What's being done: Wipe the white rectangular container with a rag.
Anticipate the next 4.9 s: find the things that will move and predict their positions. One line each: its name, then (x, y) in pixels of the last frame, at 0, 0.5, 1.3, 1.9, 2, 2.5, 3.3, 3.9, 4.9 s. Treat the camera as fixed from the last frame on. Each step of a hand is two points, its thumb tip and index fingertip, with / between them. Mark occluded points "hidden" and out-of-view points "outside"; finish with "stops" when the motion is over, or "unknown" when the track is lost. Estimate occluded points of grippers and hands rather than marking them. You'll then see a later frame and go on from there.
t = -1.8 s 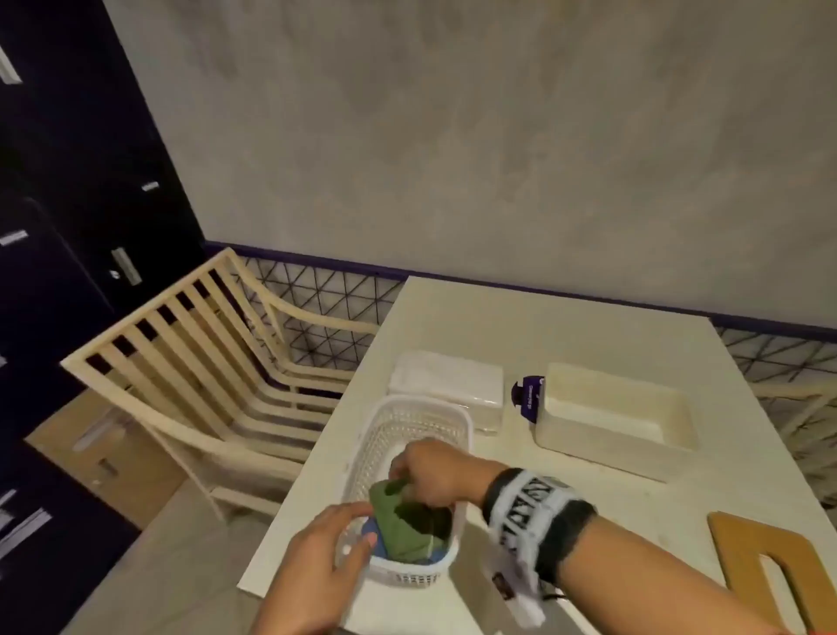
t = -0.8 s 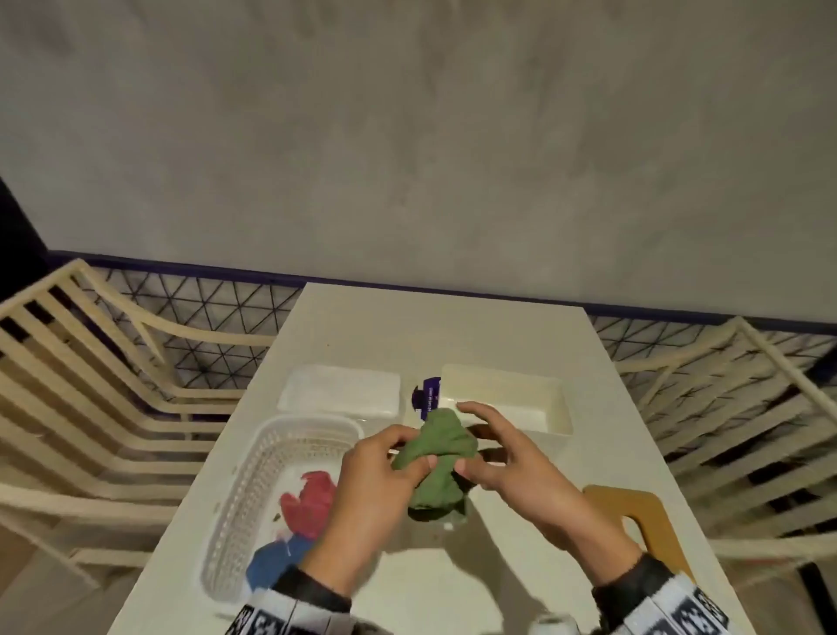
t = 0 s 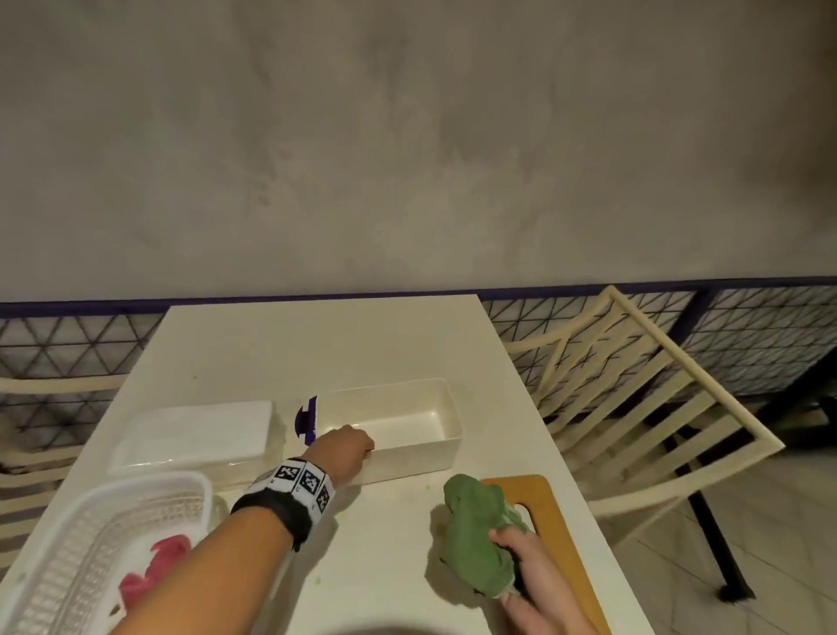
green rag: (477, 534) (369, 462) (293, 449) (303, 457) (275, 479) (277, 467) (283, 467) (230, 462) (238, 398)
white rectangular container: (387, 429) (406, 386) (330, 365) (300, 364) (322, 368) (312, 368) (318, 385) (274, 367) (258, 380)
left hand: (347, 453)/(354, 466) (361, 445)/(387, 437) (278, 417)/(303, 422) (245, 394)/(268, 403) (254, 403)/(268, 419) (246, 406)/(274, 413) (249, 423)/(277, 439) (212, 431)/(224, 437) (240, 485)/(238, 404)
right hand: (480, 533)/(466, 507) (346, 511)/(356, 448) (279, 501)/(267, 444) (313, 481)/(291, 468) (270, 511)/(251, 498) (298, 494)/(272, 489) (290, 498)/(270, 486) (231, 518)/(204, 494) (248, 441)/(221, 408)

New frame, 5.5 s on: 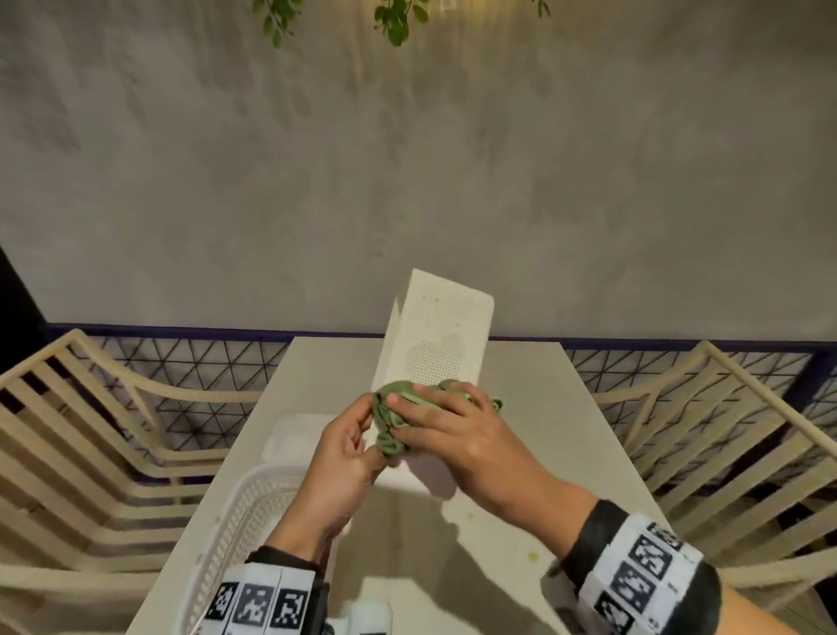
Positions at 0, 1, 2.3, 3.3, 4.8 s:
green rag: (403, 411) (466, 365) (444, 351) (447, 435) (476, 387)
white rectangular container: (432, 367) (447, 428) (442, 425) (426, 389) (466, 485)
left hand: (415, 446)/(415, 396) (415, 458)/(430, 426) (411, 459)/(422, 425) (385, 414)/(404, 404) (455, 458)/(455, 436)
right hand: (426, 438)/(394, 427) (473, 388)/(454, 376) (453, 377)/(436, 361) (471, 444)/(440, 443) (465, 395)/(453, 379)

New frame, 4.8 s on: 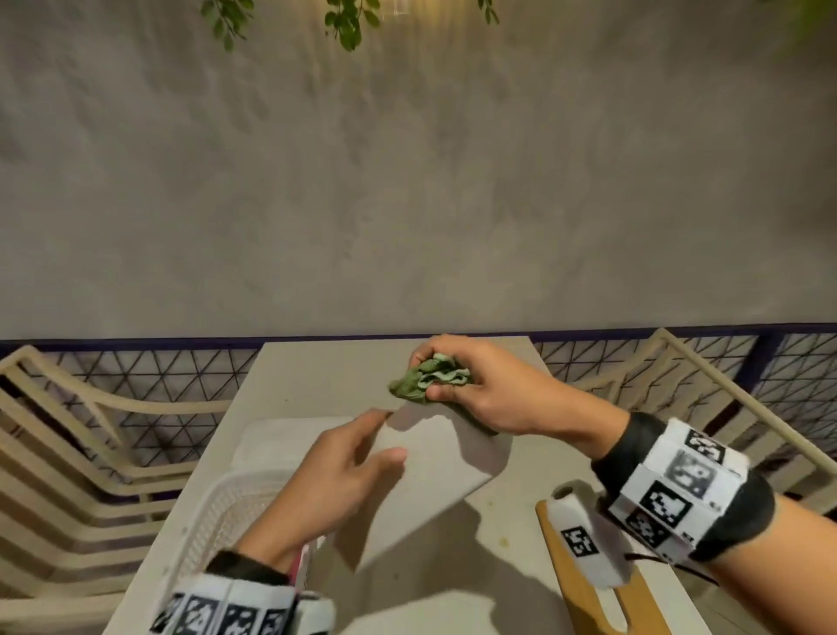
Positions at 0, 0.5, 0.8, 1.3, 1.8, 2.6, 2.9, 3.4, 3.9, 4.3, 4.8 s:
green rag: (432, 380) (451, 388) (427, 407) (431, 428) (414, 461) (438, 403) (427, 403) (424, 411) (390, 462) (424, 416) (467, 411)
white rectangular container: (425, 474) (429, 466) (414, 463) (412, 437) (432, 421) (422, 446) (426, 457) (410, 450) (411, 428) (400, 438) (400, 466)
left hand: (413, 449)/(414, 428) (405, 434)/(400, 447) (389, 432)/(386, 446) (386, 396)/(374, 421) (390, 388)/(377, 413) (388, 389)/(376, 418) (391, 401)/(388, 422) (379, 405)/(373, 427) (350, 405)/(355, 427) (357, 400)/(354, 423) (333, 403)/(341, 433)
right hand: (421, 388)/(410, 373) (455, 400)/(440, 371) (437, 431)/(418, 398) (454, 441)/(423, 425) (438, 469)/(412, 469) (450, 422)/(433, 401) (446, 424)/(423, 399) (426, 441)/(414, 402) (410, 489)/(372, 468) (428, 443)/(409, 412) (437, 395)/(428, 382)

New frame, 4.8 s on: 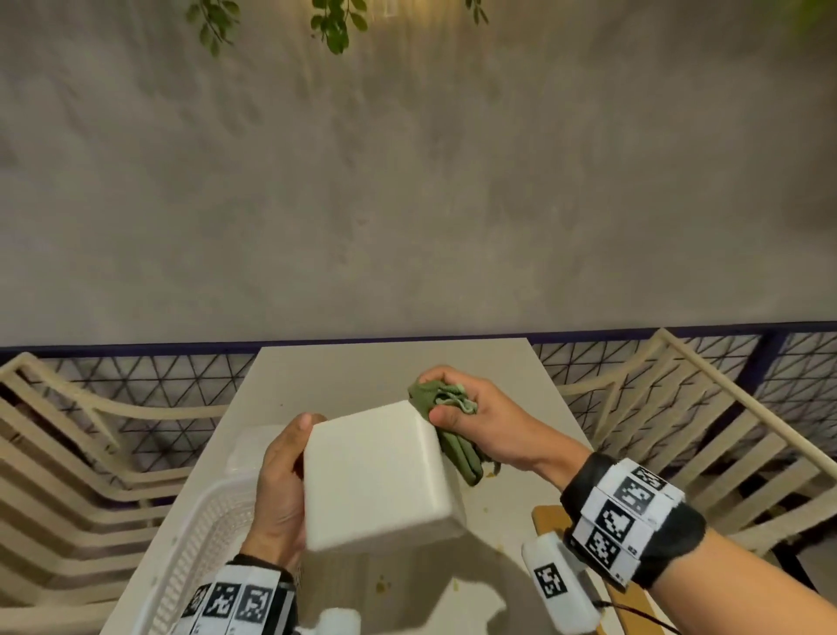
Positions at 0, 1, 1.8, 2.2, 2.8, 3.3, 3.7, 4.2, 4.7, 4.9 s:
green rag: (451, 422) (403, 463) (363, 442) (379, 471) (394, 460) (350, 422) (377, 451) (379, 387) (410, 394) (420, 394)
white rectangular container: (383, 478) (427, 444) (418, 439) (408, 441) (403, 442) (396, 417) (387, 418) (391, 421) (375, 459) (399, 455)
left hand: (315, 414)/(324, 444) (359, 427)/(356, 452) (329, 422)/(333, 448) (316, 429)/(319, 452) (321, 430)/(309, 459) (313, 411)/(301, 446) (299, 411)/(289, 445) (315, 412)/(306, 445) (299, 424)/(281, 465) (343, 451)/(330, 485)
right hand: (419, 406)/(413, 392) (426, 489)/(395, 458) (385, 464)/(357, 447) (411, 480)/(371, 472) (408, 474)/(387, 464) (372, 450)/(343, 438) (387, 467)/(370, 469) (391, 417)/(368, 400) (413, 397)/(391, 375) (428, 387)/(405, 378)

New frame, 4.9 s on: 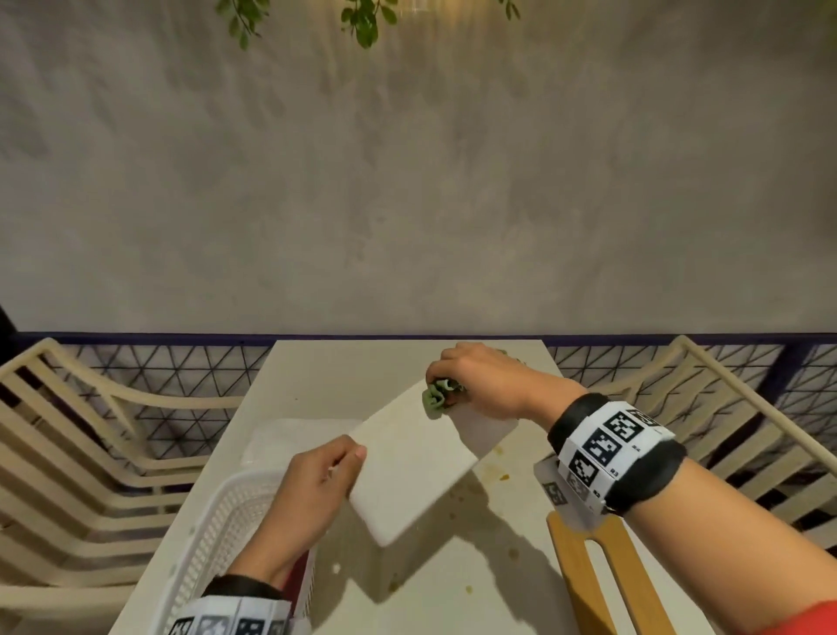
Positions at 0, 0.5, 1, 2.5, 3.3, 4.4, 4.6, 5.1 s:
green rag: (442, 394) (428, 367) (445, 393) (454, 389) (397, 472) (399, 463) (449, 412) (408, 467)
white rectangular container: (421, 456) (438, 440) (430, 491) (433, 486) (423, 433) (436, 455) (428, 478) (403, 440)
left hand: (366, 450)/(351, 483) (387, 429)/(402, 431) (391, 447)/(396, 473) (385, 439)/(401, 460) (362, 429)/(374, 450) (371, 426)/(389, 438) (383, 425)/(388, 460) (349, 409)/(354, 441)
right hand: (450, 387)/(428, 378) (428, 394)/(408, 377) (455, 415)/(431, 395) (471, 414)/(446, 387) (413, 487)/(386, 479) (415, 485)/(384, 455) (464, 434)/(442, 392) (437, 483)/(395, 467)

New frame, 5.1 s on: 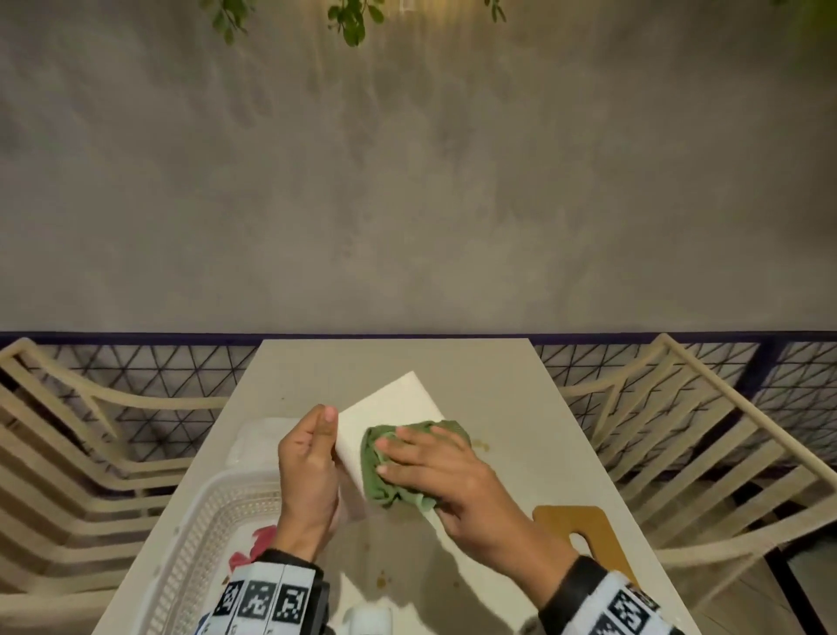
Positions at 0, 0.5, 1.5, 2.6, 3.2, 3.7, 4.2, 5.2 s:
green rag: (395, 462) (402, 413) (381, 458) (453, 416) (362, 419) (406, 440) (482, 387) (519, 540)
white rectangular container: (390, 435) (395, 458) (394, 445) (374, 462) (433, 424) (389, 436) (410, 470) (433, 529)
left hand: (336, 404)/(341, 437) (356, 399)/(364, 430) (339, 393)/(353, 413) (287, 397)/(316, 422) (337, 425)/(346, 432) (306, 418)/(303, 455) (331, 452)/(320, 476) (363, 567)/(366, 579)
right hand: (423, 477)/(382, 462) (418, 443)/(388, 413) (391, 478)/(361, 469) (425, 394)/(404, 380) (357, 461)/(335, 419) (425, 456)/(394, 435) (495, 401)/(473, 369) (512, 527)/(518, 502)

